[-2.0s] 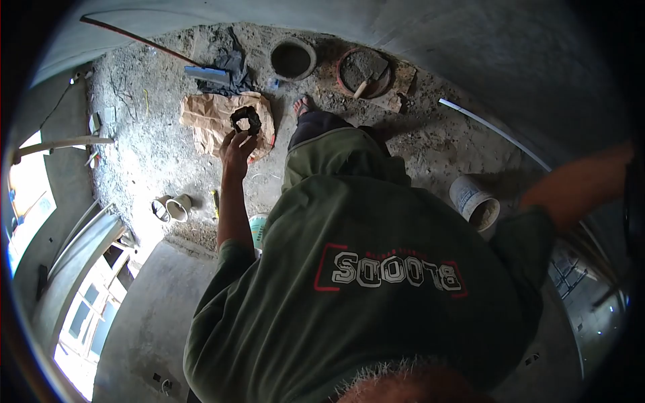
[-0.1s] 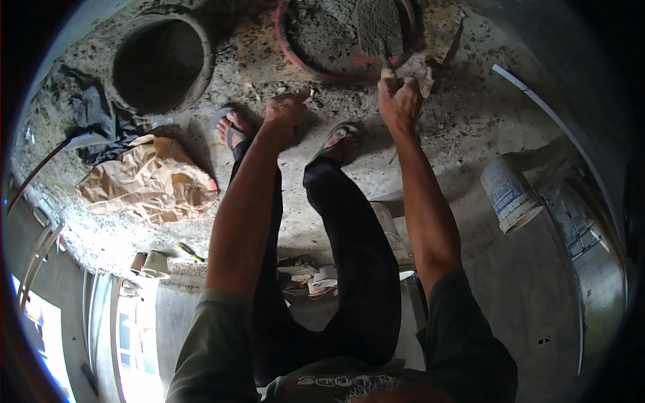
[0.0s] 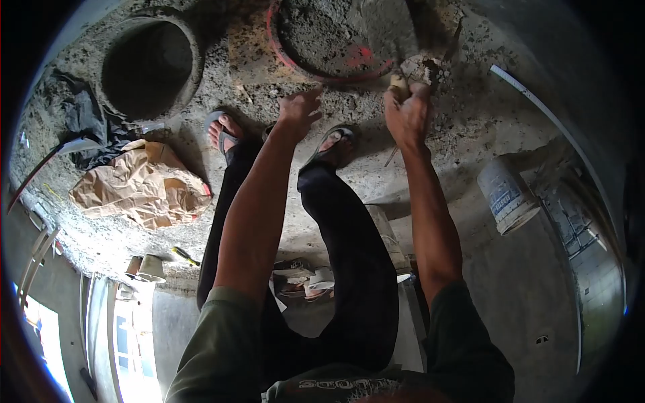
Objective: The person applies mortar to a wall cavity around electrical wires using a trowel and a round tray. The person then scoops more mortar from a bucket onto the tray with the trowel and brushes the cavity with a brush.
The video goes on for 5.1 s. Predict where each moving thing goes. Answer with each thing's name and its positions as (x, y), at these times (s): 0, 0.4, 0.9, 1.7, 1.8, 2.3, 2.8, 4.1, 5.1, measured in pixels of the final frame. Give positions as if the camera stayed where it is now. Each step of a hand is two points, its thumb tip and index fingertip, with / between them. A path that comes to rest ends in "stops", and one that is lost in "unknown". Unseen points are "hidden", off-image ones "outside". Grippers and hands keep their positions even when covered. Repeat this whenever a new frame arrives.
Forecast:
round red mortar tray: (338, 30) (338, 30) (345, 33) (350, 58) (395, 135) hidden hidden hidden hidden
trowel with wooden handle: (391, 45) (395, 51) (435, 94) (460, 232) (467, 305) hidden hidden hidden hidden
left hand: (315, 89)/(318, 87) (325, 74)/(328, 74) (326, 72)/(325, 75) (307, 118)/(317, 87) (306, 196)/(311, 129) unknown
right hand: (390, 87)/(411, 82) (380, 78)/(395, 70) (406, 130)/(418, 125) (456, 258)/(445, 243) (457, 311)/(448, 294) unknown

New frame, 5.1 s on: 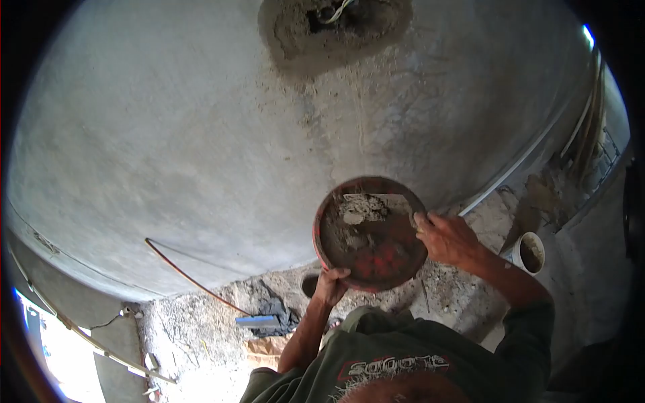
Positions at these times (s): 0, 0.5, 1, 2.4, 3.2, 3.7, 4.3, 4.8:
round red mortar tray: (371, 234) (345, 237) (360, 243) (358, 248) (349, 229) (349, 225) (344, 227) (344, 229)
trowel with wooden handle: (391, 210) (411, 240) (385, 238) (367, 201) (385, 181) (372, 241) (356, 207) (345, 232)
left hand: (348, 271)/(352, 247) (324, 270)/(322, 247) (339, 275)/(339, 254) (329, 272)/(327, 244) (329, 257)/(325, 237) (349, 247)/(348, 234) (331, 248)/(334, 235) (332, 248)/(334, 236)
right hand: (422, 234)/(423, 217) (440, 242)/(451, 249) (406, 248)/(405, 237) (404, 207)/(396, 192) (413, 198)/(410, 183) (382, 249)/(386, 252) (378, 247)/(377, 229) (376, 255)/(372, 239)

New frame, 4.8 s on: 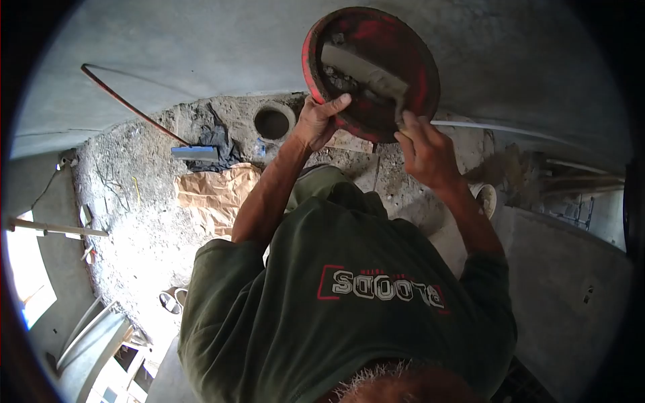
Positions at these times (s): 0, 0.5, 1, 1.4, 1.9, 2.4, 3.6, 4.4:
round red mortar tray: (371, 75) (350, 65) (364, 69) (364, 71) (368, 79) (364, 71) (373, 62) (341, 67)
trowel with wooden handle: (379, 81) (433, 120) (407, 73) (390, 96) (392, 110) (424, 43) (455, 32) (410, 77)
left hand: (346, 91)/(350, 77) (322, 86)/(326, 70) (337, 96)/(337, 77) (333, 92)/(335, 70) (337, 97)/(338, 78) (332, 94)/(335, 73) (338, 87)/(336, 61) (306, 93)/(308, 69)
right hand: (405, 130)/(413, 109) (466, 145)/(460, 152) (424, 124)/(430, 105) (428, 125)/(425, 128) (428, 123)/(429, 138) (434, 107)/(445, 86) (471, 98)/(479, 76) (426, 121)/(432, 104)

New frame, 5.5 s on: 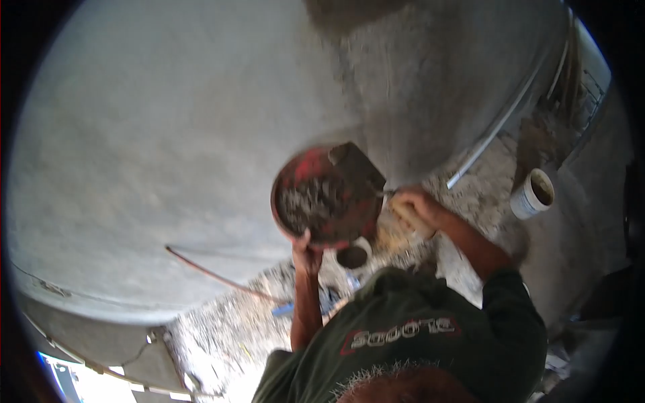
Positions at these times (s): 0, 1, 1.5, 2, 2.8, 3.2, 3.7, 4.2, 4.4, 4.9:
round red mortar tray: (326, 197) (290, 231) (287, 236) (312, 224) (313, 226) (317, 224) (314, 219) (327, 213) (349, 204) (438, 139)
trowel with wooden handle: (367, 177) (314, 147) (354, 227) (330, 187) (358, 225) (380, 134) (540, 17) (291, 161) (384, 143) (487, 135)
left hand: (308, 229)/(303, 210) (275, 269)/(271, 249) (271, 271)/(269, 247) (295, 258)/(293, 237) (292, 259)/(292, 236) (293, 260)/(289, 237) (297, 260)/(290, 238) (310, 250)/(303, 230) (330, 239)/(321, 220) (426, 161)/(416, 152)
right hand: (398, 193)/(392, 202) (341, 181)/(343, 164) (375, 234)/(384, 241) (354, 229)/(366, 216) (382, 237)/(382, 248) (404, 171)/(384, 177) (464, 4)/(486, 14) (325, 196)/(326, 184) (410, 177)/(411, 172) (500, 136)/(506, 147)

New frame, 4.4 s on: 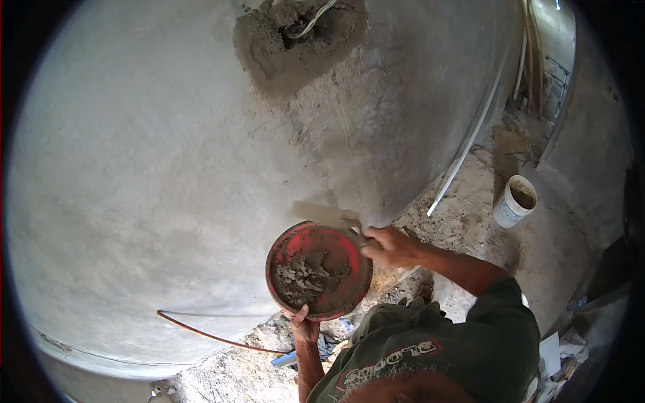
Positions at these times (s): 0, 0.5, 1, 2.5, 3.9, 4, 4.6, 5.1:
round red mortar tray: (319, 270) (397, 191) (418, 154) (406, 167) (397, 167) (400, 168) stops
trowel with wooden handle: (339, 219) (446, 176) (434, 126) (448, 141) (407, 125) (410, 145) (426, 133) (422, 152)
left hand: (306, 304)/(296, 286) (385, 219)/(376, 209) (418, 178)/(406, 176) (399, 186)/(388, 182) (398, 187)/(389, 183) (399, 189)/(389, 185) (405, 194)/(392, 187) (405, 195)/(390, 187)
right hand: (365, 248)/(368, 240) (459, 174)/(467, 183) (456, 138)/(452, 128) (462, 129)/(469, 135) (432, 142)/(429, 134) (435, 149)/(433, 143) (452, 138)/(454, 140) (444, 160)/(443, 157)

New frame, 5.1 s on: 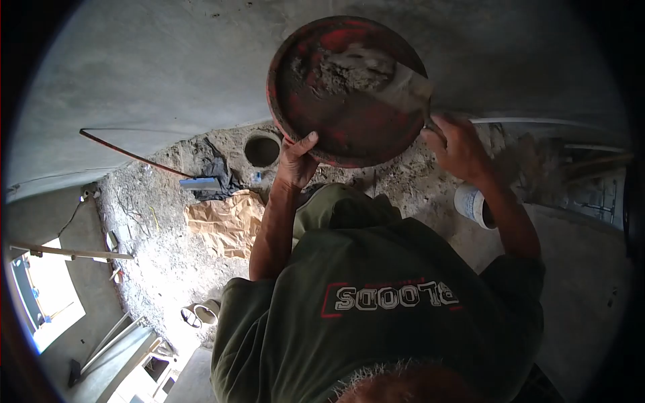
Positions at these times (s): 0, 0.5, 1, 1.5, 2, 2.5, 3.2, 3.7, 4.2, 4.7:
round red mortar tray: (348, 92) (266, 117) (242, 121) (246, 114) (259, 105) (256, 101) (185, 136) (200, 130) (227, 122) (228, 120)
trowel with wooden handle: (403, 89) (346, 156) (303, 125) (337, 164) (331, 135) (366, 35) hidden (259, 100) (269, 94) (338, 164)
left hand: (317, 127)/(317, 98) (233, 151)/(243, 124) (216, 156)/(226, 130) (215, 150)/(225, 124) (218, 140)/(233, 113) (206, 140)/(216, 112) (158, 194)/(162, 165) (168, 183)/(173, 151) (194, 171)/(202, 134) (196, 164)/(206, 135)
right hand: (421, 130)/(429, 122) (377, 174)/(377, 186) (314, 178)/(335, 177) (368, 179)/(367, 193) (359, 158)/(351, 169) (382, 94)/(342, 80) outside (267, 179)/(278, 160) (298, 148)/(319, 149) (369, 183)/(374, 199)

